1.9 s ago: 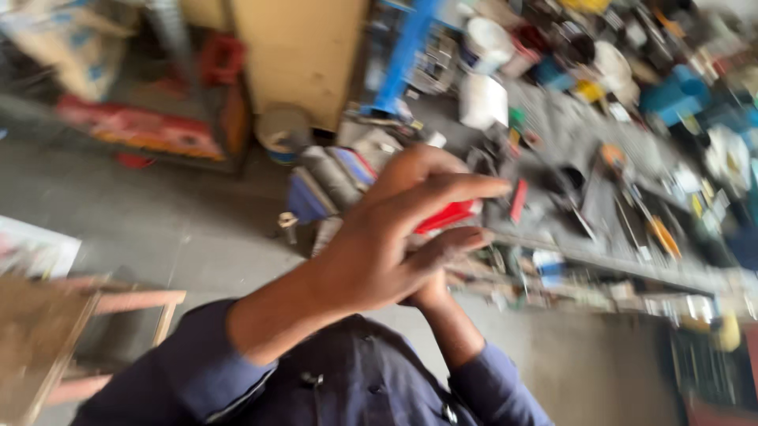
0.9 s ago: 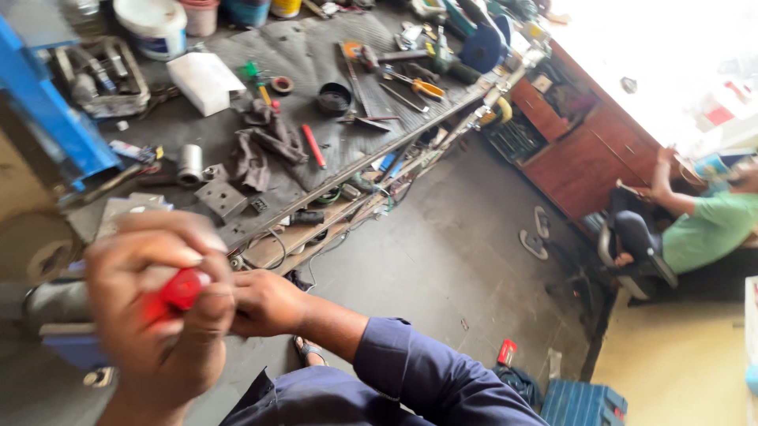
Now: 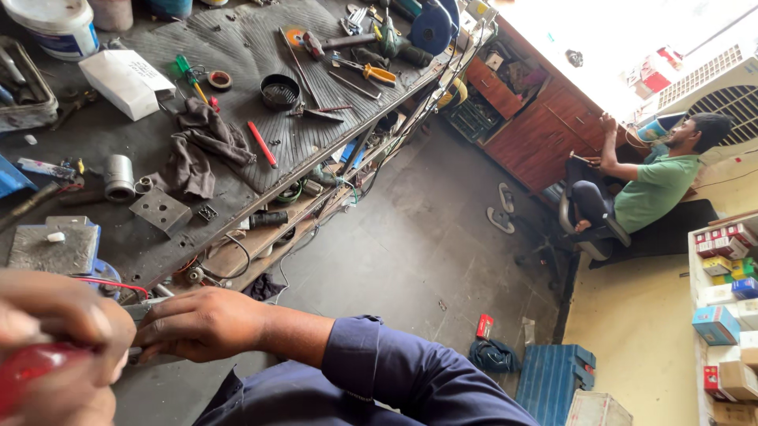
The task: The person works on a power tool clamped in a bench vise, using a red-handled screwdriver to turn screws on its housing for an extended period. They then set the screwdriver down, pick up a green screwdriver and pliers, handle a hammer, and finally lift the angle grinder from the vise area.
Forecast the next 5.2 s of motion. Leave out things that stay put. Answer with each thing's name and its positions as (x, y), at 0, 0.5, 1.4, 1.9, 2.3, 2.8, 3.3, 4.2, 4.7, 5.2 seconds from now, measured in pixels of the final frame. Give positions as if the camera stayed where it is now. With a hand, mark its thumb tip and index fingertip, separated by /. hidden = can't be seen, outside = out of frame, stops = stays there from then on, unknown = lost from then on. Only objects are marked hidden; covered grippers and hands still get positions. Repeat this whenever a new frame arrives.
red-handled screwdriver: (41, 367) (139, 301) (199, 320) (180, 310) (180, 302) (180, 294) (182, 275) (161, 276) (155, 299) (158, 298)
left hand: (70, 290)/(149, 297) (76, 318)/(89, 272) outside/(104, 306) (101, 347)/(92, 303) (139, 355)/(116, 287) (174, 339)/(109, 303) (146, 325)/(106, 288) (147, 319)/(125, 312) (100, 365)/(53, 293) (107, 294)/(156, 317)
right hand: (158, 356)/(142, 344) (188, 329)/(166, 323) (177, 337)/(157, 327) (154, 344)/(112, 316) (179, 338)/(152, 314) (152, 344)/(145, 317) (153, 331)/(139, 316) (158, 334)/(141, 317) (150, 342)/(137, 319) (180, 326)/(154, 313)

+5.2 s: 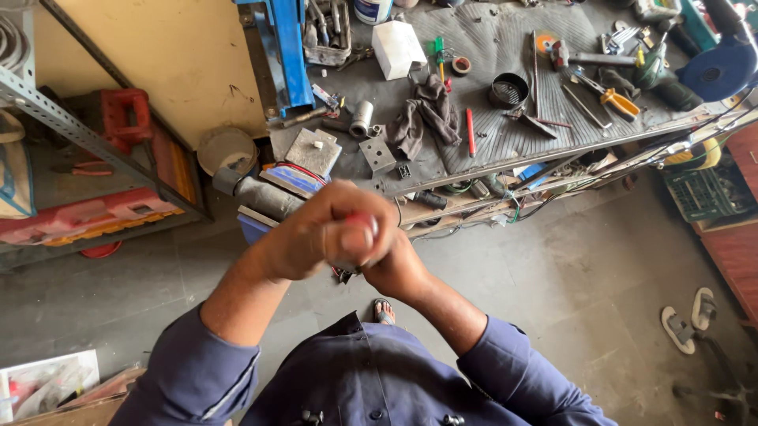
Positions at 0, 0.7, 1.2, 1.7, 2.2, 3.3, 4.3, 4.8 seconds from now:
red-handled screwdriver: (359, 222) (365, 284) (369, 320) (422, 324) (427, 274) (490, 79) stops
green-handled screwdriver with yellow shaft: (441, 62) (441, 62) (441, 62) (441, 62) (441, 62) (444, 41) (373, 182) (386, 109)
left hand: (423, 205)/(409, 236) (316, 270)/(318, 287) (372, 338)/(376, 303) (419, 353)/(415, 319) (407, 323)/(400, 272) (344, 341)/(343, 323) (412, 166)/(382, 107) (402, 115)/(417, 106)
right hand: (358, 250)/(348, 231) (350, 253)/(348, 253) (414, 318)/(417, 304) (458, 317)/(464, 299) (472, 259)/(469, 252) (431, 44)/(450, 53) (412, 207)/(401, 189) (376, 206)/(366, 204)

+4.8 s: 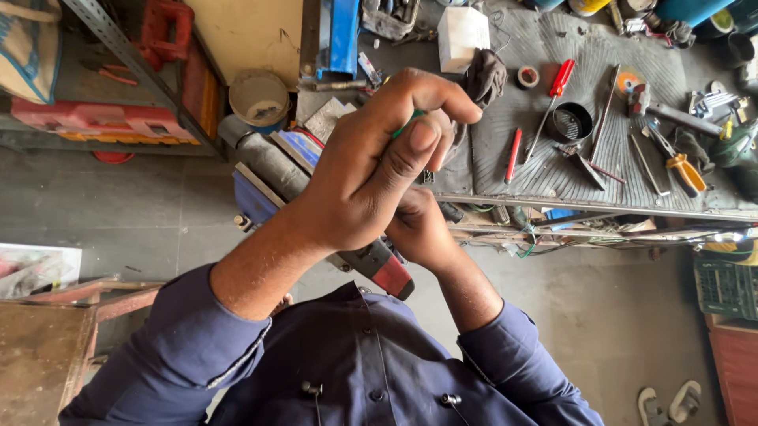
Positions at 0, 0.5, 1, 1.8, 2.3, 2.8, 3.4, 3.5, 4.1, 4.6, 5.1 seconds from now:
green-handled screwdriver with yellow shaft: (412, 118) (394, 142) hidden hidden hidden (425, 242) (494, 320) (489, 311) (500, 282) hidden hidden
left hand: (428, 136)/(454, 126) (423, 145)/(451, 142) (448, 138)/(470, 131) (434, 204)/(429, 213) (407, 183)/(403, 208) (479, 243)/(489, 223) (492, 279)/(508, 249) (487, 273)/(503, 244) (484, 251)/(502, 226) (438, 263)/(428, 272) (479, 247)/(492, 248)
right hand: (379, 213)/(369, 208) (373, 211)/(366, 204) (383, 184)/(371, 166) (387, 225)/(381, 210) (369, 224)/(366, 213) (384, 251)/(388, 225) (389, 265)/(389, 239) (390, 267)/(388, 242) (388, 260)/(392, 237) (386, 270)/(386, 247) (385, 289)/(384, 251)

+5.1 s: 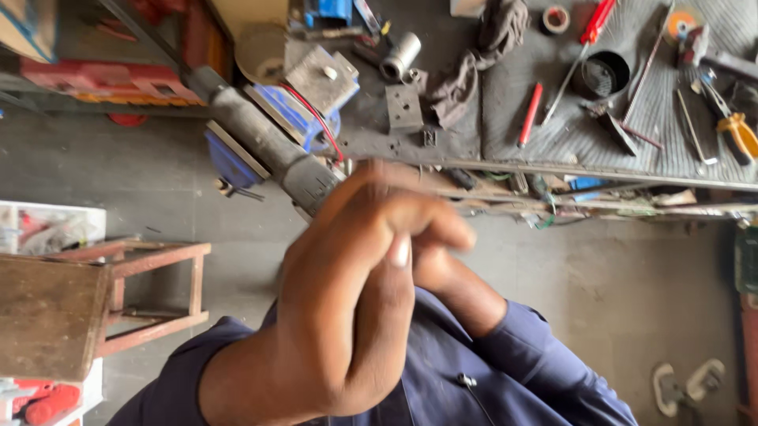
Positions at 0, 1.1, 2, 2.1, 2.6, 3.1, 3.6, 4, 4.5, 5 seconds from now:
green-handled screwdriver with yellow shaft: hidden hidden (160, 160) (170, 153) (292, 179) (306, 190) (280, 206) (293, 214) (314, 227) (340, 242)
left hand: (400, 220)/(444, 220) (351, 279)/(331, 282) (243, 187)/(18, 61) (254, 187)/(53, 75) (284, 205)/(208, 119) (290, 215)/(251, 144) (225, 250)/(236, 142) (202, 220)/(246, 239) (250, 290)/(240, 283) outside
right hand: (366, 260)/(365, 219) (355, 251)/(370, 210) (348, 254)/(384, 215) (342, 249)/(370, 211) (312, 221)/(313, 202) (319, 226)/(318, 211) (311, 233)/(307, 212) (364, 239)/(386, 219) (380, 239)/(375, 249) (431, 284)/(381, 295)

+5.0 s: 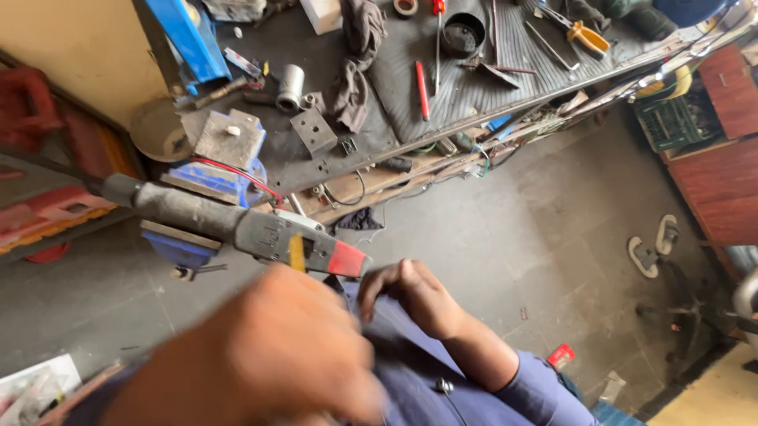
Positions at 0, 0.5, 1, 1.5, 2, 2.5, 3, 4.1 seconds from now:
green-handled screwdriver with yellow shaft: (297, 260) (427, 69) outside stops
dark grey rag: (355, 62) (355, 62) (359, 38) (255, 313) (266, 226) (297, 257) (322, 253) (263, 240)
left hand: (401, 411)/(386, 387) (309, 307)/(317, 293) (283, 334)/(280, 325) (269, 335)/(234, 336) (291, 254)/(278, 216) (311, 289)/(313, 260) (302, 286)/(321, 257) (247, 273)/(261, 244)
right hand: (400, 263)/(365, 292) (396, 103)/(417, 70) outside (386, 251)/(373, 240) (374, 272)/(355, 236) (357, 279)/(341, 239) (360, 283)/(344, 237) (353, 275)/(356, 246)

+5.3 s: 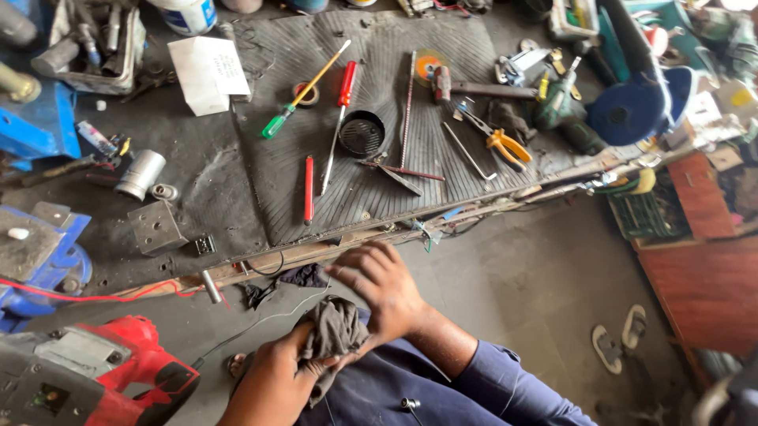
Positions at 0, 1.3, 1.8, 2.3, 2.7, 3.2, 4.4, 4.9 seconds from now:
dark grey rag: (332, 335) (241, 169) stops
yellow-handled pliers: (497, 138) (496, 131) (556, 129) (461, 111) (472, 93) stops
left hand: (329, 358)/(316, 326) (270, 277)/(266, 262) (280, 267)/(279, 253) (298, 263)/(296, 250) (298, 279)/(299, 263) (366, 252)/(365, 242) (401, 179)/(366, 160) (232, 210)/(207, 215)
right hand: (337, 350)/(332, 266) (487, 140)/(501, 125) (570, 121)/(558, 123) (454, 145)/(462, 124) (440, 182)/(454, 152) (472, 163)/(469, 150) (444, 168)/(429, 151) (447, 142)/(439, 124)

